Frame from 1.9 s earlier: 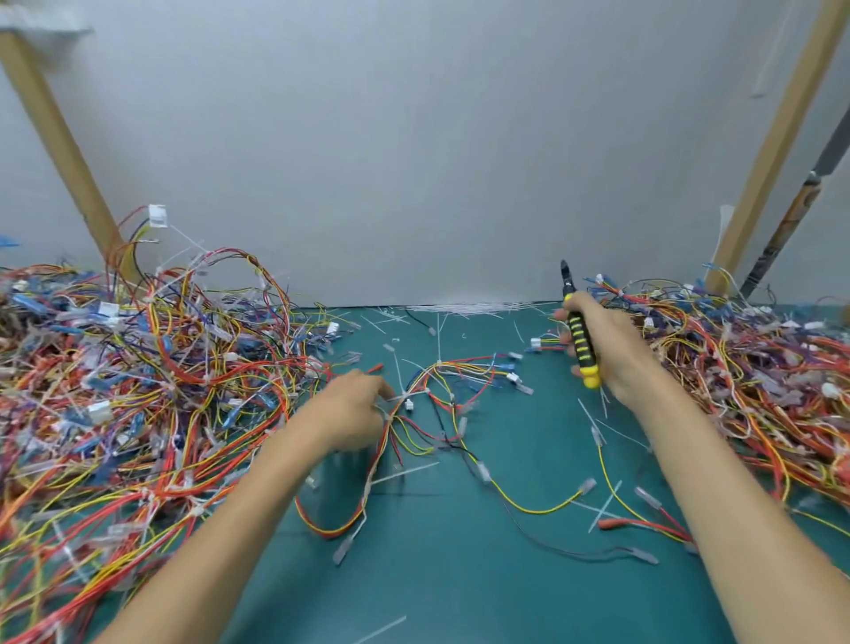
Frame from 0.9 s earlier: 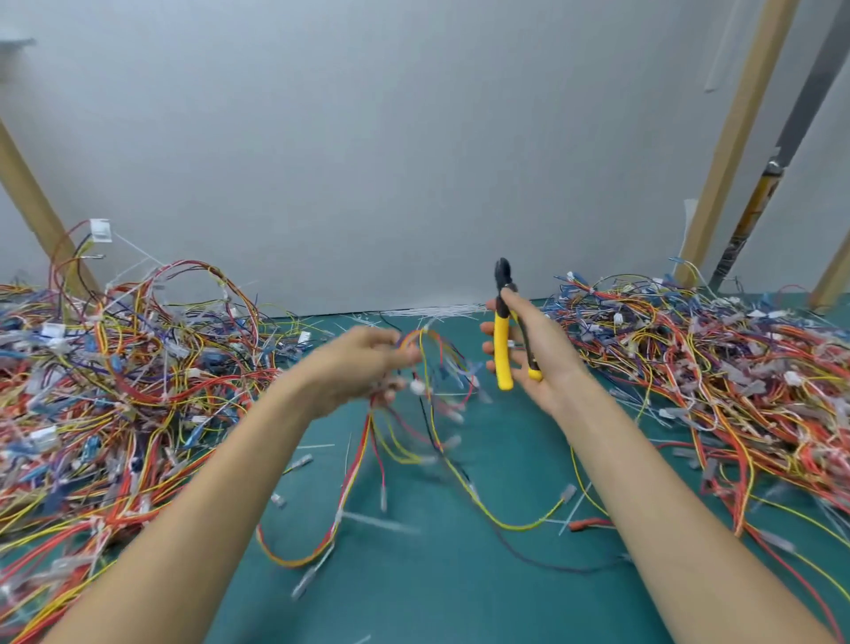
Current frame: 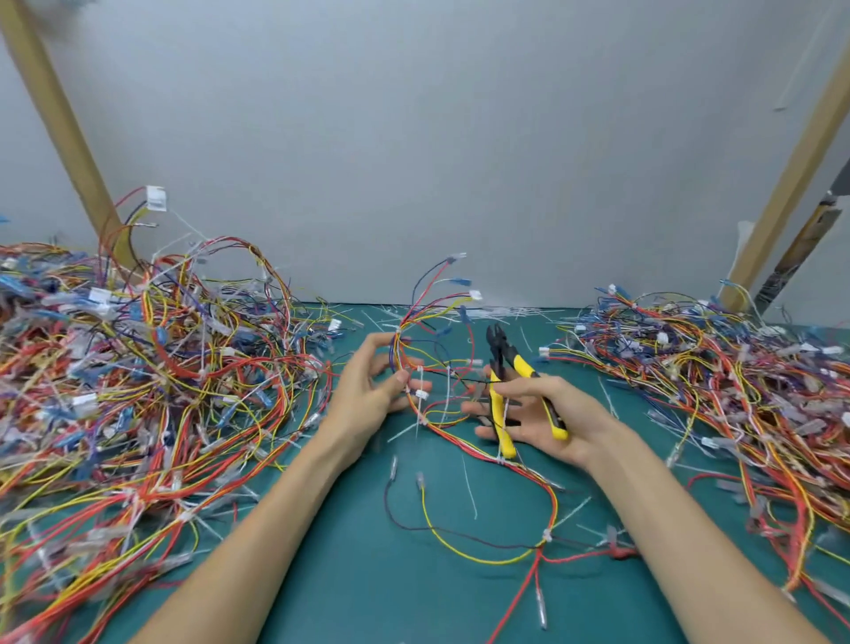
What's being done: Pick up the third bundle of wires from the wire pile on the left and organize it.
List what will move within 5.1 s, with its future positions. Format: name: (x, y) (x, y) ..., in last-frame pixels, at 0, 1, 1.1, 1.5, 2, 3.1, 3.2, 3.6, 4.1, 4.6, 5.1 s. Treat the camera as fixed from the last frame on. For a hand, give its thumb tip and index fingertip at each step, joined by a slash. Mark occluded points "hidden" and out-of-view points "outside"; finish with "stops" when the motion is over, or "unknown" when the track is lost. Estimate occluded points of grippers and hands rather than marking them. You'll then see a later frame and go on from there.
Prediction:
yellow-handled cutting pliers: (510, 374) (546, 366) (563, 362) (505, 357) (520, 368) (540, 370) stops
zip-tied bundle of red and yellow wires: (436, 429) (436, 429) (438, 428) (430, 440) (442, 434) (430, 411) (431, 414) (429, 408) (431, 414) (433, 414) (439, 422)
left hand: (408, 372)/(409, 348) (407, 371)/(407, 343) (407, 370)/(408, 343) (427, 368)/(432, 356) (441, 364)/(446, 359) (423, 378)/(428, 377) (422, 377)/(428, 377) (421, 376)/(424, 372) (422, 377)/(427, 379) (426, 378)/(430, 378) (438, 395)/(418, 376)
right hand: (488, 398)/(477, 383) (546, 348)/(509, 357) (560, 341)/(531, 349) (464, 374)/(475, 364) (484, 356)/(494, 354) (521, 361)/(526, 360) (519, 361)/(524, 359) (513, 360)/(520, 359) (512, 363)/(520, 363) (514, 363)/(520, 363) (519, 361)/(525, 357)

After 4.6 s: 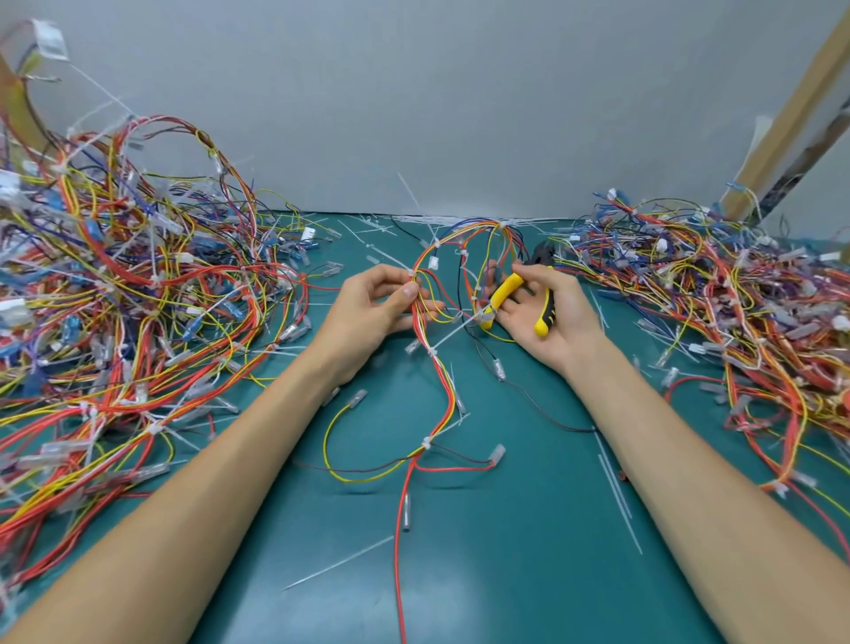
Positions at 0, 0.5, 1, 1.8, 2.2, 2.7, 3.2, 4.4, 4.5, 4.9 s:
yellow-handled cutting pliers: (530, 277) (535, 277) (531, 279) (528, 277) (528, 278) (527, 276) (519, 273) (509, 274) (513, 272) (512, 280)
zip-tied bundle of red and yellow wires: (420, 324) (426, 333) (424, 327) (455, 335) (455, 336) (468, 357) (427, 352) (423, 371) stops
left hand: (413, 286)/(417, 285) (425, 304)/(403, 285) (456, 435)/(433, 440) (492, 345)/(483, 368) (488, 337)/(476, 352) (483, 388)/(482, 388) (409, 211)/(427, 187) (405, 279)/(415, 276) stops
right hand: (507, 270)/(514, 270) (512, 268)/(519, 263) (510, 269)/(516, 264) (503, 271)/(509, 264) (504, 271)/(510, 264) (503, 272)/(505, 260) (500, 270)/(485, 256) (494, 270)/(468, 253) (499, 260)/(474, 248) (510, 245)/(479, 265)

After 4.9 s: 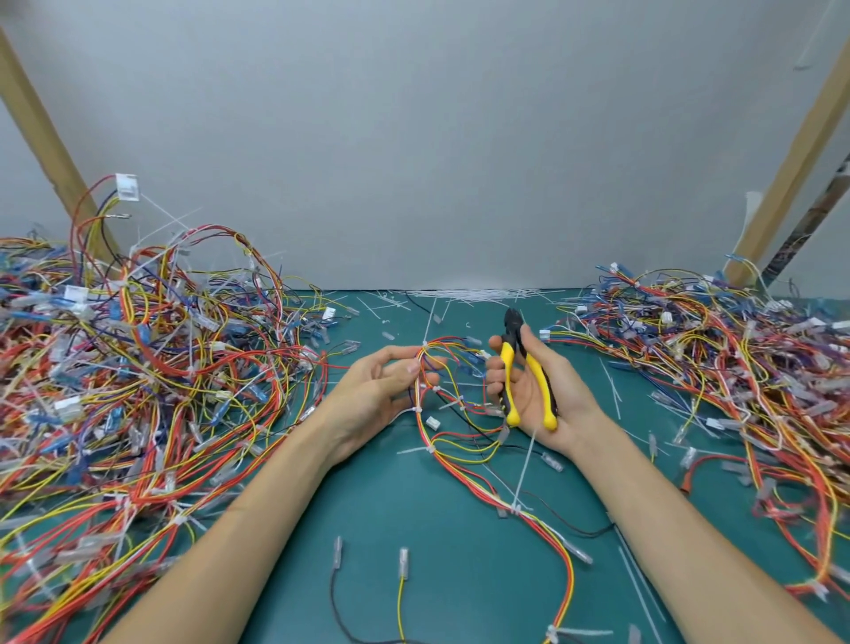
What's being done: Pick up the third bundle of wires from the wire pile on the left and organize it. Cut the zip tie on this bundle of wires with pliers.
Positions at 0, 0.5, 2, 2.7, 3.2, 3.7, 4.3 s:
yellow-handled cutting pliers: (519, 359) (527, 357) (490, 360) (487, 366) (482, 370) stops
zip-tied bundle of red and yellow wires: (437, 453) (435, 455) (422, 458) (426, 467) (429, 467) (430, 470) (429, 474)
left hand: (420, 364)/(429, 356) (423, 366)/(428, 359) (421, 355)/(426, 376) (426, 367)/(421, 384) (428, 369)/(422, 387) (430, 373)/(425, 390) (435, 377)/(433, 394)
right hand: (515, 326)/(486, 345) (526, 323)/(501, 345) (513, 386)/(523, 378) (508, 392)/(510, 369) (502, 395)/(506, 378) (502, 397)/(512, 385) (504, 405)/(503, 393)

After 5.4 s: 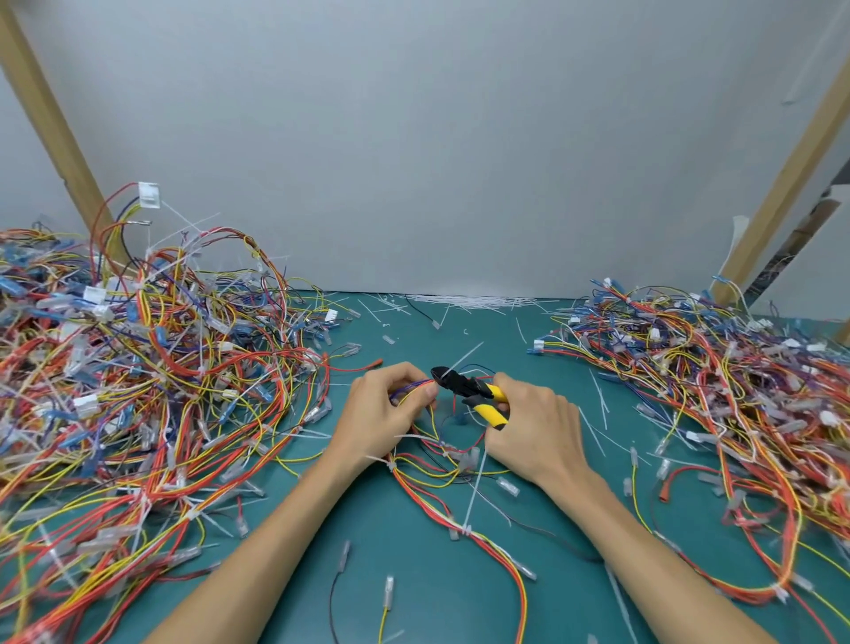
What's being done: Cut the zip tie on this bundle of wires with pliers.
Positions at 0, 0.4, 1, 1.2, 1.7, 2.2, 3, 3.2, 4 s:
yellow-handled cutting pliers: (479, 397) (472, 401) (470, 404) (471, 404) (471, 404) (471, 405) (471, 405) (478, 394) (558, 357)
zip-tied bundle of red and yellow wires: (404, 475) (387, 483) (386, 482) (389, 482) (388, 485) (388, 486) (390, 487) (389, 483) (402, 478)
left hand: (434, 387)/(432, 401) (424, 398)/(424, 415) (415, 393)/(418, 411) (417, 392)/(421, 408) (418, 396)/(420, 400) (416, 396)/(418, 402) (418, 398)/(419, 407) (419, 394)/(419, 404) (357, 366)/(382, 347)
right hand: (494, 423)/(499, 404) (492, 425)/(498, 409) (485, 424)/(493, 410) (484, 424)/(486, 406) (487, 427)/(492, 409) (488, 427)/(495, 412) (496, 432)/(498, 417) (496, 422)/(506, 409) (530, 397)/(538, 386)

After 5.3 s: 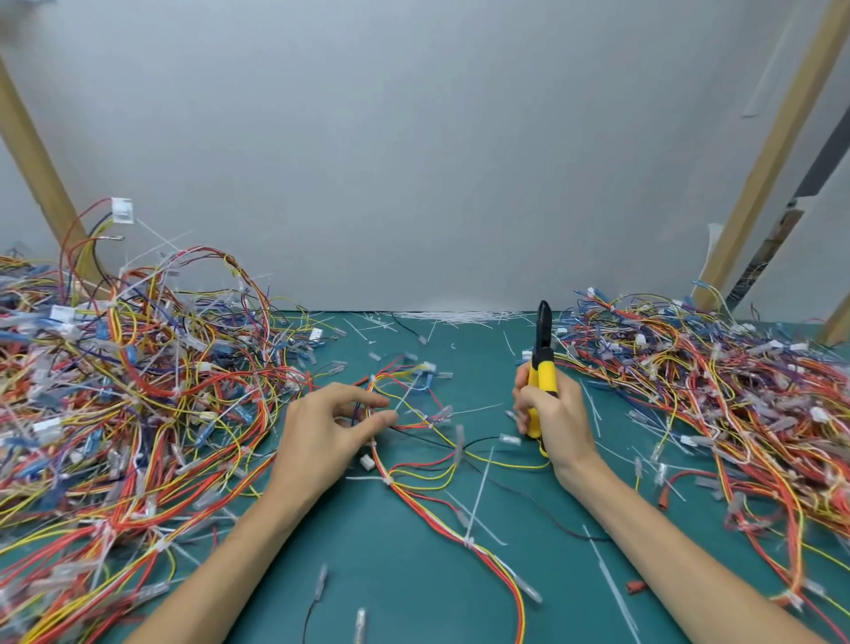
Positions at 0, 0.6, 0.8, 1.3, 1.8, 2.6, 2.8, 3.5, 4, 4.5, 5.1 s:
yellow-handled cutting pliers: (543, 364) (538, 365) (537, 367) (538, 372) (534, 376) (525, 374) (499, 382) (470, 397) (452, 415) (450, 424) (450, 422)
zip-tied bundle of red and yellow wires: (394, 486) (388, 475) (390, 473) (398, 465) (394, 473) (389, 472) (386, 473) (385, 470) (386, 473) (393, 484) (393, 486)
left hand: (397, 416)/(393, 407) (372, 394)/(371, 378) (374, 394)/(372, 391) (381, 394)/(388, 387) (379, 400)/(388, 396) (364, 397)/(371, 407) (365, 394)/(371, 409) (367, 392)/(373, 401) (374, 393)/(380, 400) (380, 403)/(386, 410) (382, 405)/(392, 414)
right hand: (518, 401)/(514, 391) (513, 399)/(511, 392) (510, 395)/(508, 385) (513, 401)/(505, 396) (514, 408)/(508, 404) (508, 409)/(500, 407) (490, 424)/(486, 418) (477, 430)/(483, 399) (462, 445)/(468, 408) (461, 456)/(465, 420) (466, 459)/(465, 416)

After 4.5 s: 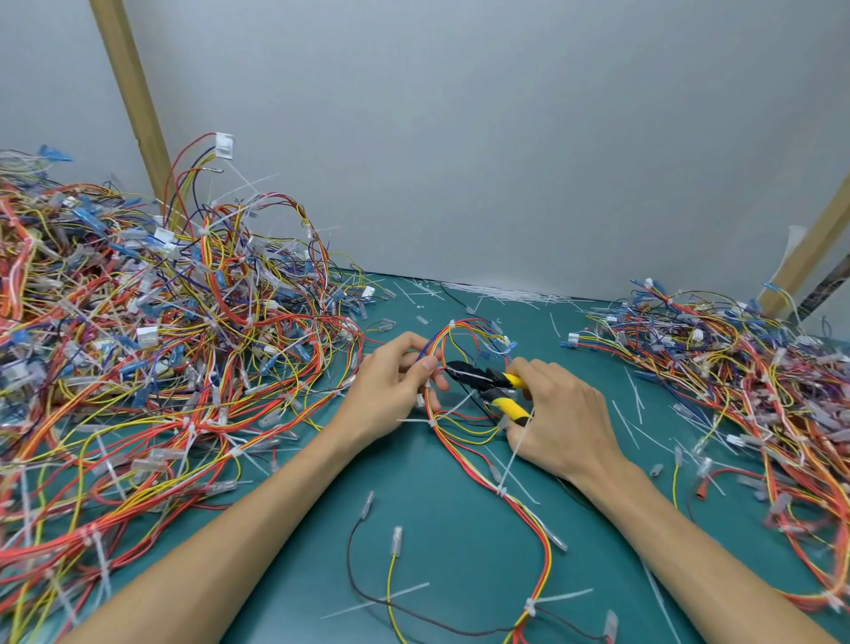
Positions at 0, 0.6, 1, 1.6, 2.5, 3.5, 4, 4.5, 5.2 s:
left hand: (431, 359)/(436, 366) (433, 361)/(441, 371) (431, 361)/(440, 369) (441, 359)/(444, 386) stops
right hand: (502, 420)/(510, 387) (506, 424)/(510, 384) (501, 422)/(523, 400) (503, 421)/(524, 401) (498, 411)/(509, 376) (499, 410)/(527, 398) (499, 415)/(523, 395) (500, 424)/(530, 412) (502, 421)/(530, 406)

